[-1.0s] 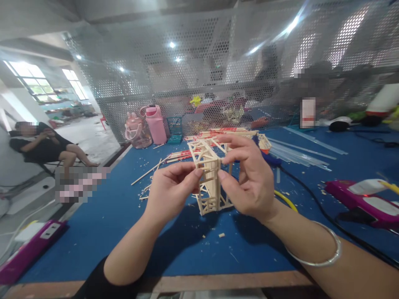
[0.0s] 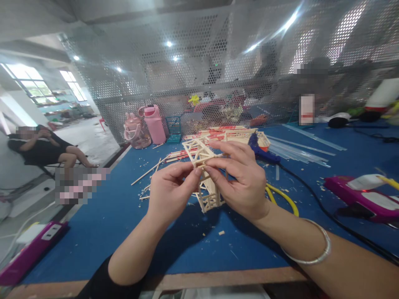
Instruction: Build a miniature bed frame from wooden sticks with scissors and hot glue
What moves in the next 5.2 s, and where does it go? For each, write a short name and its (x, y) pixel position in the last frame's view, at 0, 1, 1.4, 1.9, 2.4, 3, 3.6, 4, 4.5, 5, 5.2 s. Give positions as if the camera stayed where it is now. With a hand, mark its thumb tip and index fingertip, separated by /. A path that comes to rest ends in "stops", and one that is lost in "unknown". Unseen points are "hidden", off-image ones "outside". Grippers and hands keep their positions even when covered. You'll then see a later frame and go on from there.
wooden stick lattice frame: (208, 175) (207, 173) (210, 174) (211, 162) (207, 163) (209, 166) (211, 163) stops
blue hot glue gun: (262, 150) (262, 150) (262, 150) (262, 150) (262, 150) (262, 150) (262, 150) (262, 150) (255, 149) (292, 118) (290, 123)
wooden slatted bed panel with railing: (257, 138) (257, 138) (257, 138) (257, 138) (257, 138) (257, 138) (257, 138) (257, 138) (257, 138) (249, 151) (246, 152)
short wooden stick piece: (201, 166) (203, 166) (199, 166) (205, 149) (198, 152) (203, 153) hidden hidden hidden hidden hidden
left hand: (204, 169)/(206, 168) (203, 169)/(204, 171) (201, 168)/(200, 175) (208, 150)/(208, 159) (200, 154)/(201, 160) (203, 157)/(205, 161) (197, 159)/(201, 162) (177, 157)/(175, 162) (190, 166)/(193, 162) unknown
right hand: (208, 166)/(204, 166) (221, 174)/(208, 170) (235, 156)/(226, 150) (228, 150)/(219, 141) (221, 160)/(210, 142) (211, 158)/(206, 154) (219, 162)/(216, 162) (268, 121)/(264, 110) (263, 162)/(259, 151) (277, 128)/(282, 133) (269, 134)/(268, 136)

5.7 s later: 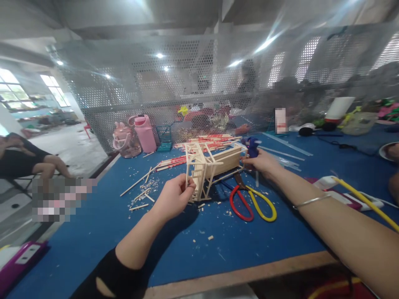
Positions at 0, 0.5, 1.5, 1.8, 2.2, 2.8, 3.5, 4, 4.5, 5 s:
blue hot glue gun: (252, 147) (258, 141) (252, 136) (269, 158) (242, 189) (240, 186) (241, 186) (264, 185) (240, 147) (241, 148)
wooden slatted bed panel with railing: (226, 161) (232, 148) (235, 155) stops
left hand: (194, 186)/(193, 189) (204, 188)/(195, 190) (203, 187)/(193, 188) (201, 183)/(192, 187) (202, 185)/(195, 188) (201, 185)/(195, 188) (201, 186)/(195, 189) (200, 189)/(194, 189) (178, 172)/(180, 167) (184, 181)/(188, 173)
right hand: (242, 160)/(243, 153) (244, 151)/(250, 150) (248, 143)/(251, 138) (270, 151)/(249, 162) (246, 190)/(228, 203) (245, 188)/(231, 201) (245, 187)/(236, 205) (273, 186)/(250, 196) (240, 148)/(241, 143) (228, 161)/(222, 153)

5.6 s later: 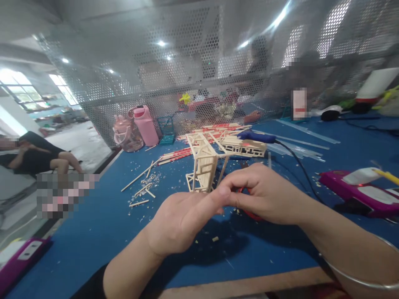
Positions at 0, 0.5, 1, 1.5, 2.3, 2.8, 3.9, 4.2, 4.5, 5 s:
wooden stick lattice frame: (205, 165) (205, 165) (205, 165) (203, 170) (203, 170) (200, 169) (204, 177) stops
short wooden stick piece: hidden (215, 174) (205, 169) (202, 169) (201, 169) (197, 169) (199, 177) stops
left hand: (212, 214)/(225, 189) (187, 181)/(195, 164) (181, 167)/(184, 156) (198, 172)/(197, 168) (198, 172)/(200, 169) (193, 169)/(192, 167) (195, 177)/(197, 179) stops
right hand: (215, 199)/(216, 207) (219, 176)/(215, 180) (211, 165)/(207, 167) (210, 166)/(206, 168) (210, 162)/(203, 166) (220, 166)/(214, 160) (202, 174)/(205, 159) (204, 171)/(206, 159) (202, 169)/(205, 161) (202, 168)/(205, 164)

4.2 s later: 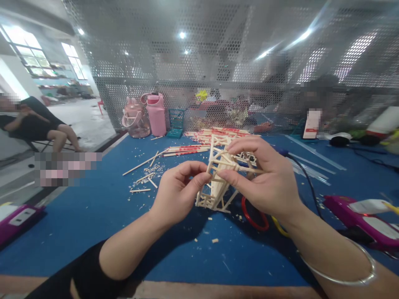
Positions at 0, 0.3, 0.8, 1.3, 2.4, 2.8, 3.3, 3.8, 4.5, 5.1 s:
left hand: (210, 173)/(210, 175) (211, 175)/(209, 176) (212, 175)/(207, 176) (214, 176)/(210, 176) (216, 178)/(213, 177) (212, 195)/(215, 175) (183, 185)/(186, 176) (179, 192)/(176, 188) (151, 156)/(151, 154) (149, 183)/(152, 183)
right hand: (222, 168)/(229, 157) (221, 167)/(227, 158) (221, 165)/(227, 161) (234, 169)/(231, 150) (228, 173)/(225, 160) (319, 151)/(298, 139) (265, 224)/(269, 230) (283, 209)/(282, 212) (278, 224)/(273, 227) (270, 219)/(268, 220)

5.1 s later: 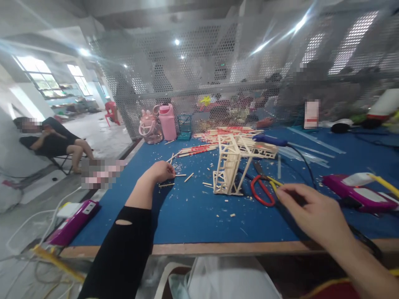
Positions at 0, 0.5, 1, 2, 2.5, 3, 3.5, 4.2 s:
red and yellow scissors: (265, 184) (281, 187) (305, 232) (268, 218) (259, 210) (255, 208) (317, 209) (293, 176)
thin wooden stick: (179, 175) (174, 155) (229, 193) (229, 199) (226, 194) (228, 202) (195, 174) (200, 176)
short wooden stick offcut: hidden hidden hidden hidden hidden hidden (245, 212) (248, 182)
left hand: (172, 178)/(174, 178) (174, 159)/(175, 161) (236, 195)/(231, 206) (234, 196)/(234, 216) (230, 197)/(231, 212) (230, 202)/(237, 212) (212, 192)/(212, 192) (249, 184)/(247, 193)
right hand: (274, 193)/(273, 195) (281, 184)/(275, 176) (309, 255)/(282, 225) (244, 223)/(265, 228) (249, 218)/(258, 224) (259, 219)/(265, 226) (294, 205)/(317, 217) (245, 186)/(240, 188)

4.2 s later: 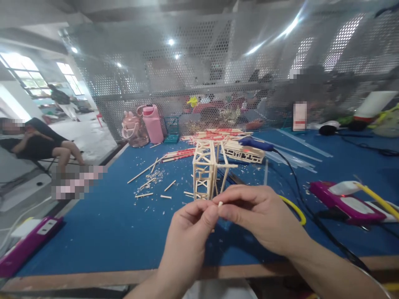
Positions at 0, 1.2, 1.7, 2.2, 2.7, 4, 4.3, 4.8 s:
wooden stick lattice frame: (209, 170) (208, 174) (207, 173) (205, 174) (206, 167) (205, 178) (198, 177) (197, 179)
blue hot glue gun: (256, 145) (256, 145) (256, 145) (256, 145) (256, 145) (255, 201) (230, 195) (225, 189)
short wooden stick offcut: (220, 204) (227, 165) (212, 168) (202, 167) hidden hidden (210, 221) (210, 221)
left hand: (222, 205)/(222, 214) (212, 174)/(186, 140) (208, 171)/(185, 139) (205, 173)/(186, 143) (218, 214)/(215, 208) (208, 183)/(187, 178) (203, 177)/(181, 179) (200, 175)/(180, 179)
right hand: (216, 209)/(212, 210) (226, 169)/(220, 164) (216, 170)/(210, 168) (208, 171)/(202, 166) (217, 206)/(206, 207) (281, 209)/(256, 186) (254, 194)/(233, 179) (247, 187)/(225, 175)

